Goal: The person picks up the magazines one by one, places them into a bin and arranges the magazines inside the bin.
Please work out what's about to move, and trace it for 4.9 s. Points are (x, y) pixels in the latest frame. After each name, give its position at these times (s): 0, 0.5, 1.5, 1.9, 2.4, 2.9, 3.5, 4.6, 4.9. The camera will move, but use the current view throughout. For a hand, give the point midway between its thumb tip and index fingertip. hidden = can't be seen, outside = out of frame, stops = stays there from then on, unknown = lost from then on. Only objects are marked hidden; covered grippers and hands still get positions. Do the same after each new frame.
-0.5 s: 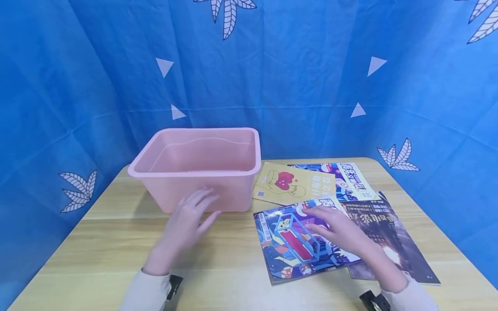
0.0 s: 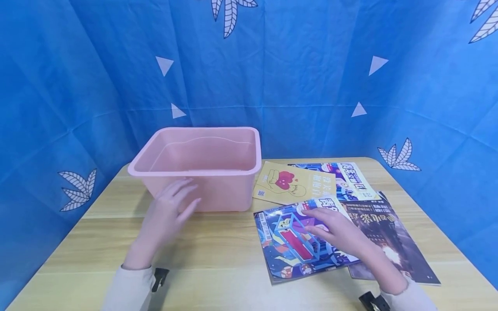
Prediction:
left hand: (194, 194) (173, 184) (142, 171) stops
right hand: (301, 221) (300, 223) (301, 225) (302, 225) (306, 224) (313, 224) (321, 223) (333, 227) (334, 225)

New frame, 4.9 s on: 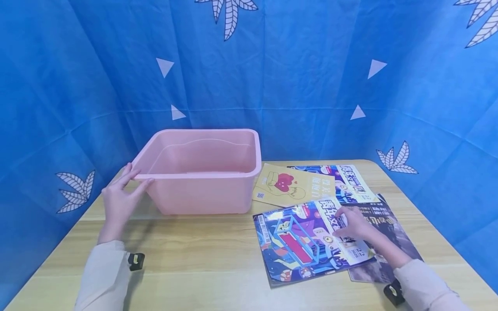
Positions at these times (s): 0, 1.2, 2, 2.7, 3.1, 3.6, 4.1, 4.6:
blue illustrated magazine: (310, 241) (312, 237) (318, 228) (322, 213) (324, 203) (328, 190) (317, 179) (319, 180)
left hand: (141, 174) (140, 175) (139, 174) (139, 174) (140, 174) (140, 178) (141, 178) (157, 187)
right hand: (333, 228) (340, 211) (348, 202) (359, 196) (366, 191) (372, 185) (358, 176) (359, 176)

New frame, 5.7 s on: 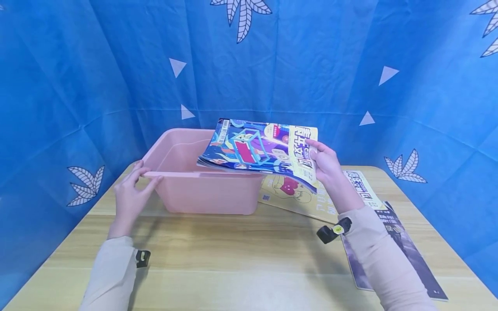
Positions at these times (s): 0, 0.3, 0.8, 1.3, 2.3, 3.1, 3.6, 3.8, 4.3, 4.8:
blue illustrated magazine: (261, 149) (243, 145) (220, 136) (210, 145) (212, 157) (225, 172) stops
right hand: (305, 144) (287, 137) (262, 131) (249, 132) (238, 140) (249, 133) (263, 140) (270, 143) (280, 152) (292, 162)

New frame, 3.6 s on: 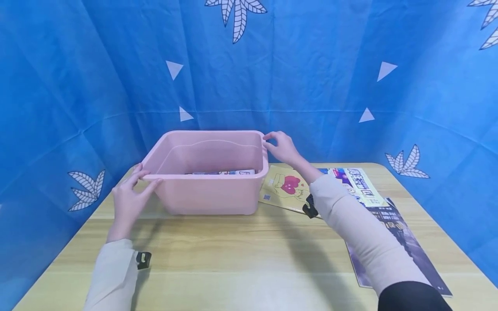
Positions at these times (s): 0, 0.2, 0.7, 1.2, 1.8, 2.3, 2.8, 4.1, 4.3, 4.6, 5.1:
right hand: (261, 141) (268, 143) (278, 151) (291, 162) (303, 176) (315, 184) (325, 188) (330, 193) (332, 193) (333, 192) (333, 181)

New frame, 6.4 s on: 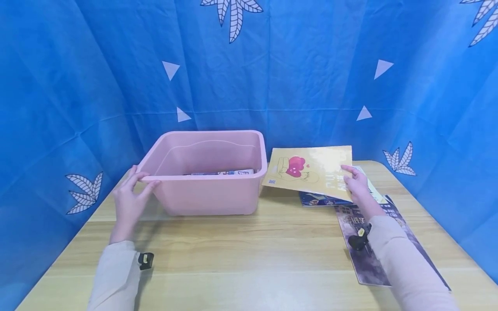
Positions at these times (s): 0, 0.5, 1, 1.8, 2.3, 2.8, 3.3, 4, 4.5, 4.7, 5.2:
yellow magazine with red heart: (309, 170) (326, 153) (326, 138) (301, 136) (279, 139) (265, 145) (258, 149) (253, 152) (250, 162) (251, 172) (251, 172)
pink plastic bin: (206, 175) (213, 175) (229, 175) (249, 176) stops
left hand: (148, 178) (157, 180) (174, 180) (199, 181) stops
right hand: (340, 171) (358, 161) (359, 149) (339, 140) (317, 137) (303, 138) (294, 138) (285, 142) (275, 147) (271, 150) (271, 151)

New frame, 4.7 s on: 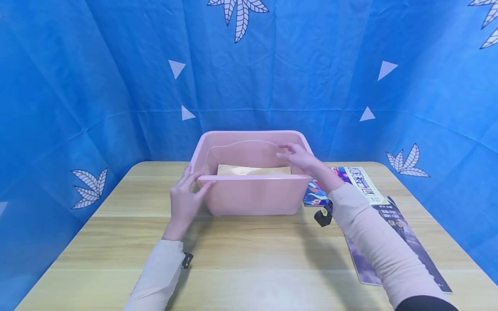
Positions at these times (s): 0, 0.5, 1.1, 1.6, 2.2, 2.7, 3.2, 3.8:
right hand: (275, 150) (275, 151) (289, 146) (308, 148) (333, 162) (343, 174) (352, 185) (358, 191)

